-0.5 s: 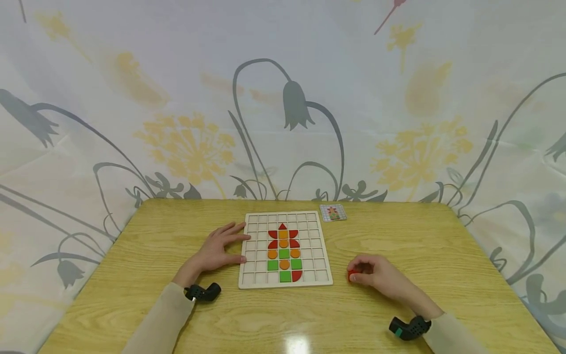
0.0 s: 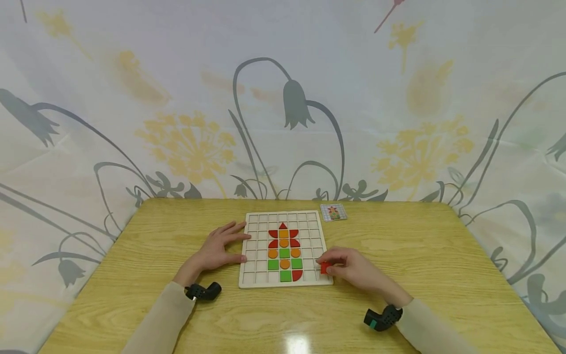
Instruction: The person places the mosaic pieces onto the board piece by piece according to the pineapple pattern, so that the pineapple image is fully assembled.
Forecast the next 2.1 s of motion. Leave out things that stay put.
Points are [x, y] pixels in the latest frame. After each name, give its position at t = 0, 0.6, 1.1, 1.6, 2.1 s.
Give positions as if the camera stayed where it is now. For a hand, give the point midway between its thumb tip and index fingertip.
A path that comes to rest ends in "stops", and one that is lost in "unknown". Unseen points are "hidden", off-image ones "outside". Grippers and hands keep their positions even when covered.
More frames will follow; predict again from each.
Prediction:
red quarter-circle mosaic piece: [325, 267] [289, 266] [273, 274] stops
right hand: [323, 265] [293, 266] [276, 272] stops

